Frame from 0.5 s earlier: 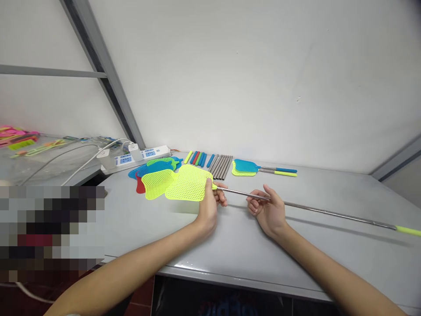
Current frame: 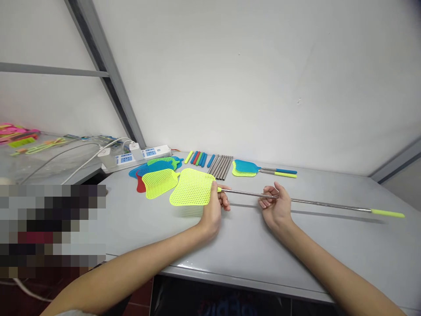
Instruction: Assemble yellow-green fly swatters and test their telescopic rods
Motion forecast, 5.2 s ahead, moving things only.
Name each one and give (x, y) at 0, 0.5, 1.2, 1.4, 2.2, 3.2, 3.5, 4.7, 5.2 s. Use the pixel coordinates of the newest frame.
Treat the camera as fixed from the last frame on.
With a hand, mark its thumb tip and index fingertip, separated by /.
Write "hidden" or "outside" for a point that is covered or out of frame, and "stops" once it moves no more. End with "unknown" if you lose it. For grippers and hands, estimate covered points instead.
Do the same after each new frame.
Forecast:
yellow-green fly swatter with extended telescopic rod: (275, 197) (261, 197) (267, 200) (266, 200) (266, 198) (249, 201) (248, 198) (251, 213) (243, 204)
left hand: (216, 181)/(230, 189) (207, 178)/(221, 186) (216, 186)/(227, 193) (214, 186)/(226, 193) (213, 186)/(225, 192) (231, 193)/(232, 211) (233, 193)/(235, 213) (238, 206)/(233, 241) (242, 197)/(239, 225)
right hand: (276, 183)/(269, 191) (282, 191)/(280, 192) (279, 195)/(285, 202) (278, 195)/(284, 202) (275, 195)/(281, 200) (252, 193)/(254, 207) (251, 193)/(254, 211) (246, 205)/(257, 237) (248, 196)/(257, 217)

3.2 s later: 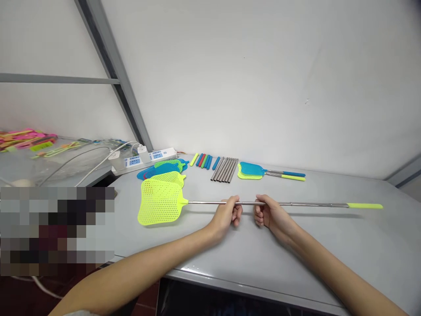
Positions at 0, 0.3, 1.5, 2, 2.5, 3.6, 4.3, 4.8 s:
yellow-green fly swatter with extended telescopic rod: (255, 204) (254, 201) (258, 216) (249, 207) (271, 198) (270, 205) (262, 209) (262, 211)
left hand: (237, 195)/(238, 214) (239, 196)/(242, 216) (245, 209)/(240, 245) (248, 200)/(246, 229) (225, 183)/(228, 198) (237, 199)/(240, 220) (241, 201)/(242, 225) (244, 204)/(243, 230)
right hand: (258, 195)/(260, 210) (258, 195)/(261, 214) (252, 208)/(265, 242) (254, 199)/(265, 221) (263, 192)/(274, 212) (258, 200)/(269, 220) (252, 205)/(264, 225) (249, 206)/(264, 233)

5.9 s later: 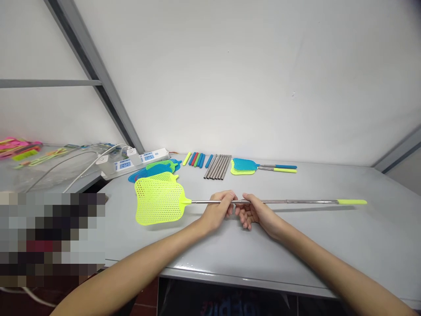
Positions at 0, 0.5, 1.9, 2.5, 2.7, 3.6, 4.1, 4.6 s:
left hand: (234, 193)/(238, 208) (234, 193)/(240, 204) (234, 189)/(233, 200) (240, 195)/(237, 203) stops
right hand: (243, 195)/(237, 214) (244, 195)/(240, 209) (246, 192)/(253, 202) (245, 195)/(253, 204) (244, 195)/(253, 204) (244, 194)/(247, 202) (244, 195)/(244, 200) (244, 195)/(244, 200)

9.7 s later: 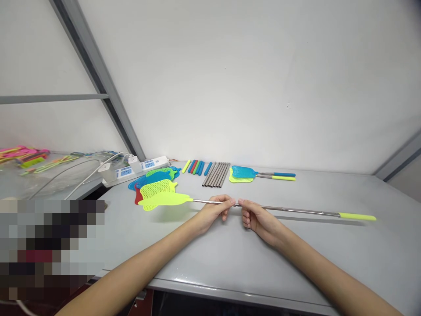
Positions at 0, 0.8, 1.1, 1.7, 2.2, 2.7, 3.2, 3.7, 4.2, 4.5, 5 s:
yellow-green fly swatter with extended telescopic rod: (253, 206) (250, 205) (248, 204) (255, 202) (259, 200) (267, 209) (259, 236) (257, 236) (260, 224) (260, 222) (260, 220)
left hand: (235, 201)/(233, 208) (237, 205)/(235, 208) (236, 204)/(232, 209) (217, 190)/(225, 195) (194, 179)/(209, 182) (190, 186)/(202, 189) (198, 187)/(203, 194) (201, 185)/(202, 194) (201, 186)/(208, 191) stops
right hand: (242, 201)/(245, 210) (242, 200)/(246, 209) (242, 199)/(247, 209) (245, 197)/(247, 200) (250, 194)/(248, 196) (251, 199)/(251, 223) (240, 217)/(232, 250) (236, 217)/(226, 244) (241, 208)/(230, 233) (242, 207)/(232, 232) (243, 206)/(235, 230)

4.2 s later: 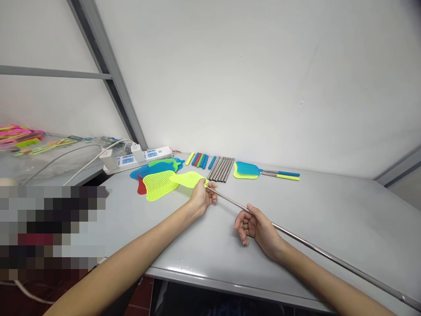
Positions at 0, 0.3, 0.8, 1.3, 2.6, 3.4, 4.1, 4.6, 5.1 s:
yellow-green fly swatter with extended telescopic rod: (266, 221) (266, 219) (267, 217) (265, 219) (265, 221) (268, 208) (262, 205) (261, 200) (255, 230)
left hand: (206, 180)/(214, 185) (209, 181)/(216, 185) (208, 181)/(215, 187) (207, 184)/(210, 196) (207, 179)/(214, 194) (251, 225)/(253, 217) (219, 202)/(219, 204) (213, 198)/(207, 206) (211, 220)/(206, 230)
right hand: (248, 204)/(237, 229) (249, 204)/(239, 228) (250, 203)/(241, 226) (252, 207)/(244, 233) (250, 206)/(244, 233) (248, 198)/(243, 215) (249, 196)/(244, 212) (257, 198)/(248, 198) (256, 230)/(252, 243)

